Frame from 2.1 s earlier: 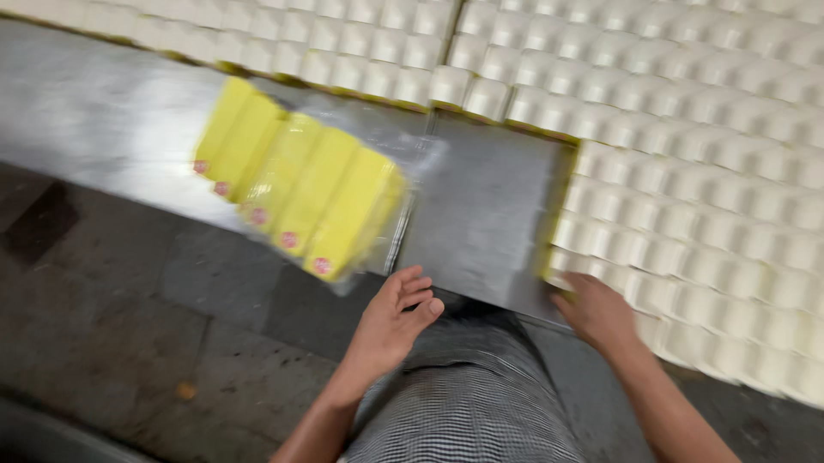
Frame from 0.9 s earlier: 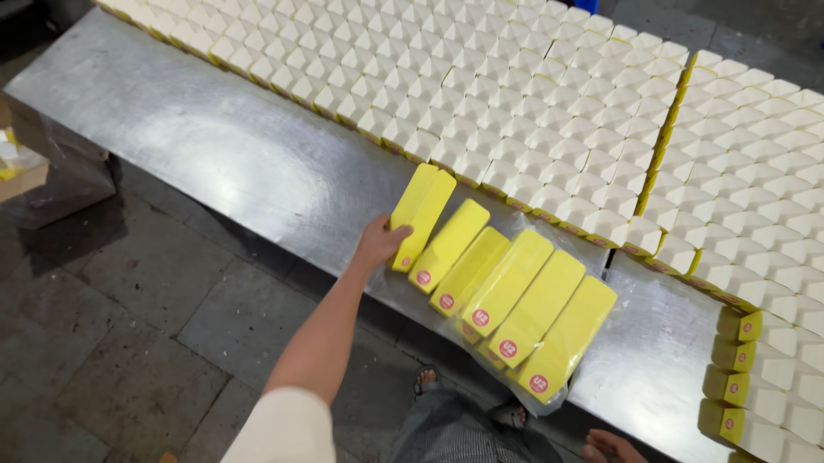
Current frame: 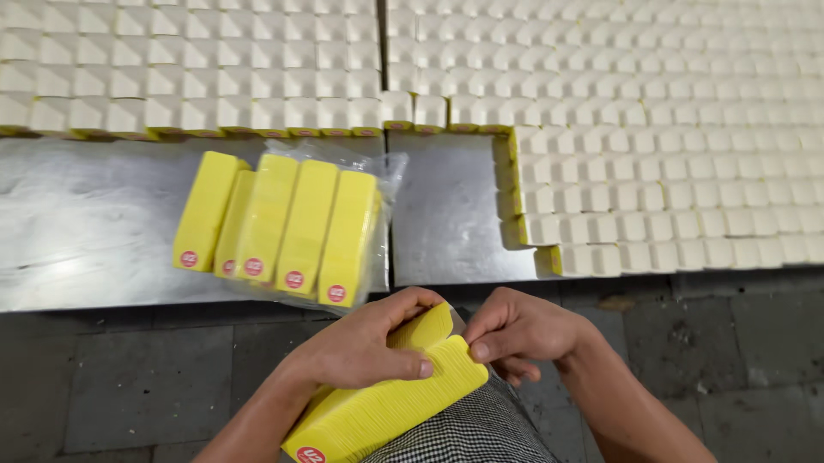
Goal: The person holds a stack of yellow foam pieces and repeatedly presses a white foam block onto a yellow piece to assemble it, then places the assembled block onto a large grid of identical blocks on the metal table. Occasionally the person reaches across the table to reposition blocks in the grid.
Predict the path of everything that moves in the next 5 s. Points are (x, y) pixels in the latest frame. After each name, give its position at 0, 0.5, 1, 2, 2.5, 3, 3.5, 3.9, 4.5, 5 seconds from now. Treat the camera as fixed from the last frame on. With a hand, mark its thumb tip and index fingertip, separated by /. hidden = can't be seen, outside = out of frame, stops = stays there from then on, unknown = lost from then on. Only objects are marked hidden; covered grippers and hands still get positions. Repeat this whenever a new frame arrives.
stack of nested yellow paper cups: (386, 401) (430, 387) (488, 406) outside (460, 407) (477, 363) (462, 394) (460, 409) (441, 405) (452, 400)
three yellow and white paper cups: hidden hidden hidden (465, 312) (487, 227) (503, 168) stops
two yellow and white paper cups: hidden hidden hidden hidden hidden hidden hidden (468, 306) (512, 249) (528, 244)
left hand: (431, 368)/(443, 311) (459, 315)/(452, 306) (510, 344)/(486, 323) (480, 417)/(444, 344) (484, 344)/(455, 316) (476, 329)/(453, 307) (493, 337)/(472, 310) (487, 353)/(463, 320) (461, 342)/(447, 309) (479, 343)/(457, 312)
right hand: (462, 364)/(451, 374) (544, 285)/(542, 277) (537, 301)/(527, 294) (482, 304)/(481, 291) (497, 245)/(502, 232) (497, 199)/(499, 174) (516, 299)/(502, 293) (492, 302)/(495, 301) (502, 253)/(506, 241) (498, 321)/(484, 326)

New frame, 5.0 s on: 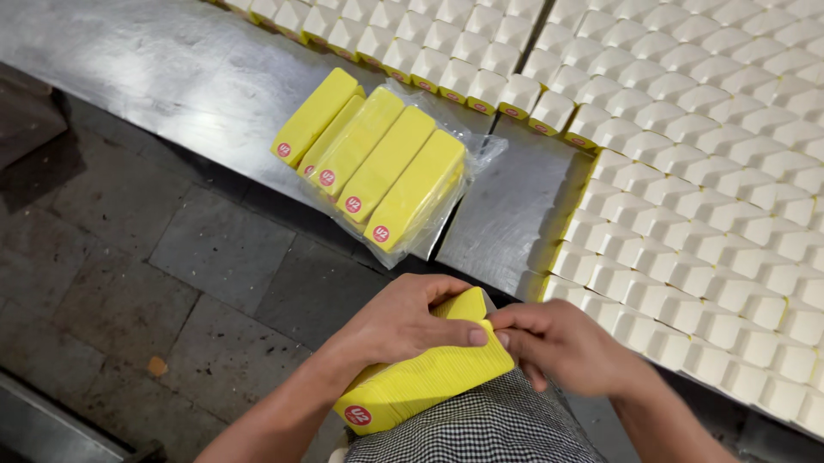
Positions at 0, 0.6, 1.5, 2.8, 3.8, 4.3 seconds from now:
stack of nested yellow paper cups: (427, 369) (430, 379) (433, 371) (346, 395) (333, 394) (321, 397)
three yellow and white paper cups: hidden (512, 263) (566, 185) stops
two yellow and white paper cups: hidden hidden hidden (498, 284) (532, 264) (532, 264)
three yellow and white paper cups: hidden hidden hidden hidden (398, 341) (404, 300)
left hand: (479, 336)/(477, 302) (482, 347)/(472, 293) (455, 329)/(443, 301) (390, 357)/(396, 332) (370, 366)/(378, 328) (359, 376)/(364, 317)
right hand: (512, 333)/(497, 331) (520, 269)/(524, 262) (560, 211)/(569, 188) (510, 286)/(518, 270) (434, 331)/(433, 316) (420, 297)/(426, 293)

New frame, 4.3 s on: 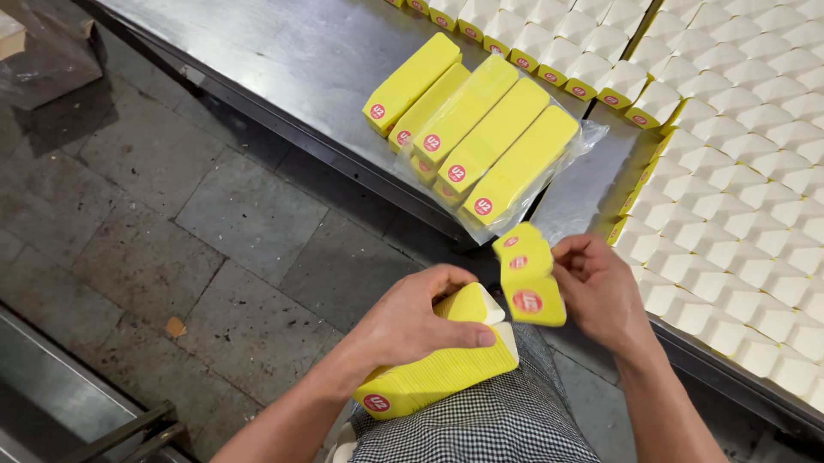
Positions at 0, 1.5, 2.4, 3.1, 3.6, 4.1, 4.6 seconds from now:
stack of nested yellow paper cups: (438, 363) (480, 299) (427, 290) (453, 280) (403, 261) (384, 255) (403, 249)
clear plastic bag of yellow cup stacks: (493, 141) (493, 141) (493, 141) (481, 139) (394, 87) stops
stack of nested yellow paper cups: (412, 84) (412, 84) (412, 84) (412, 84) (329, 26) stops
stack of nested yellow paper cups: (429, 108) (429, 108) (429, 108) (429, 108) (340, 50) stops
three yellow and white paper cups: (529, 273) (636, 162) stops
two yellow and white paper cups: hidden hidden (581, 237) (600, 236) stops
left hand: (489, 344)/(476, 288) (522, 279)/(519, 246) (480, 255)/(472, 242) (483, 257)/(477, 234) (425, 234)/(425, 210) (421, 238)/(428, 222) (449, 231)/(453, 200)
right hand: (529, 274)/(532, 271) (547, 296)/(531, 299) (584, 245)/(587, 241) (491, 163)/(528, 153) (435, 126)/(460, 121) (473, 243)/(469, 237) (500, 202)/(507, 201)

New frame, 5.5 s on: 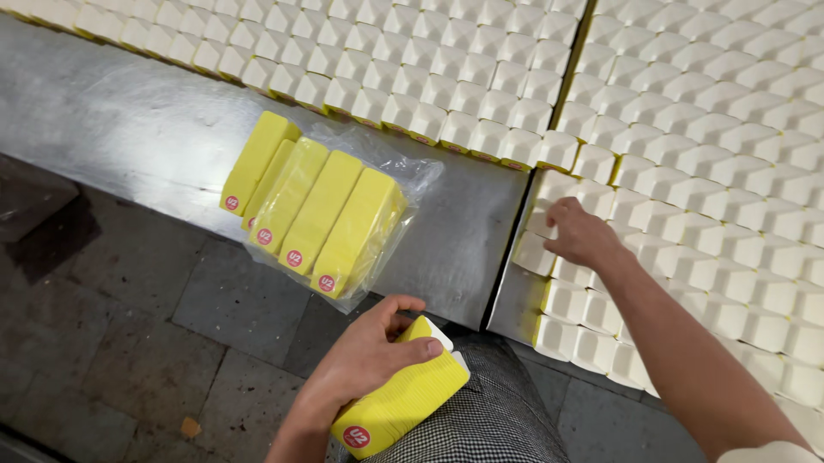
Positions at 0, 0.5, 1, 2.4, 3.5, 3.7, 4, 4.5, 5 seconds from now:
stack of nested yellow paper cups: (403, 396) (399, 392) (390, 397) (370, 398) (278, 354) (235, 350) (220, 346) (250, 342) (315, 344)
clear plastic bag of yellow cup stacks: (324, 216) (324, 216) (324, 216) (324, 216) (290, 199) (245, 189) stops
stack of nested yellow paper cups: (254, 162) (254, 162) (254, 162) (254, 162) (226, 148) (188, 133) stops
stack of nested yellow paper cups: (268, 185) (268, 185) (268, 185) (268, 185) (236, 173) (193, 158) stops
three yellow and white paper cups: hidden hidden hidden hidden hidden hidden hidden (335, 296) (371, 284)
left hand: (435, 347)/(423, 315) (422, 352)/(410, 321) (414, 361)/(410, 343) (408, 368)/(411, 317) (294, 327)/(303, 314) (250, 321)/(266, 301) (232, 329)/(266, 297) (271, 323)/(299, 288) (336, 331)/(350, 289)
right hand: (542, 249)/(550, 228) (553, 166)/(554, 144) (553, 171)/(553, 163) (520, 312)/(529, 302) (304, 202)/(348, 193) (294, 205)/(334, 197) (287, 326)/(288, 329) (355, 302)/(362, 293) (393, 293)/(398, 292)

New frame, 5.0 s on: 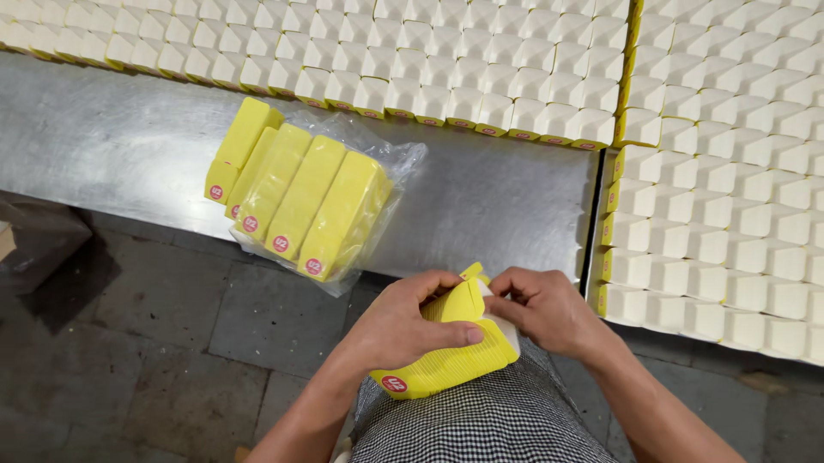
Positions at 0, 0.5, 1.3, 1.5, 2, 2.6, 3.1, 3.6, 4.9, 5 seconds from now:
stack of nested yellow paper cups: (445, 352) (507, 345) (489, 351) (482, 350) (462, 338) (441, 343) (446, 341) (444, 341) (449, 327) (450, 325)
three yellow and white paper cups: (479, 283) (530, 249) (577, 193) stops
two yellow and white paper cups: hidden hidden hidden hidden (511, 317) (538, 282) (570, 277) (570, 265) stops
left hand: (474, 335)/(461, 291) (542, 331)/(524, 282) (517, 311)/(487, 291) (514, 320)/(493, 290) (495, 323)/(488, 293) (475, 320)/(463, 292) (479, 317)/(465, 290) (470, 330)/(466, 296) (473, 317)/(458, 268) (475, 310)/(455, 266)
right hand: (499, 290)/(500, 288) (544, 290)/(544, 282) (573, 215)/(577, 194) (560, 219)/(575, 197) (529, 312)/(517, 306) (545, 283)/(552, 266) (562, 277)/(564, 275) (529, 310)/(521, 306) (495, 275)/(500, 272) (503, 263)/(509, 260)

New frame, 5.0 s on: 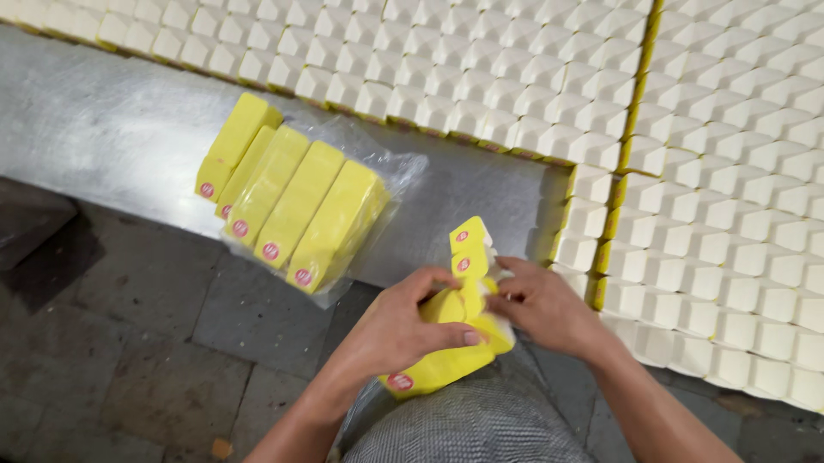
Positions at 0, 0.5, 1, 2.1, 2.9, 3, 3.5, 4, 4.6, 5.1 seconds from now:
stack of nested yellow paper cups: (440, 350) (421, 370) (423, 361) (414, 367) (416, 359) (416, 359) (413, 368) (412, 362) (401, 376) (417, 354)
three yellow and white paper cups: (476, 273) (545, 208) stops
two yellow and white paper cups: hidden hidden hidden (526, 301) (501, 312) stops
three yellow and white paper cups: hidden hidden hidden hidden (460, 324) (494, 286) (463, 278) (469, 256) (515, 201) (515, 201)
left hand: (468, 338)/(450, 287) (448, 338)/(420, 295) (442, 354)/(437, 311) (443, 342)/(433, 318) (439, 345)/(430, 310) (436, 343)/(429, 304) (434, 360)/(426, 299) (440, 340)/(420, 301) (410, 357)/(407, 328) (431, 346)/(425, 314)
right hand: (499, 285)/(505, 281) (543, 229)/(546, 205) (471, 348)/(459, 348) (523, 292)/(525, 289) (489, 313)/(482, 296) (496, 292)/(496, 272) (478, 284)/(482, 275) (486, 266)/(495, 254) (489, 248)/(498, 226) (481, 329)/(474, 317)

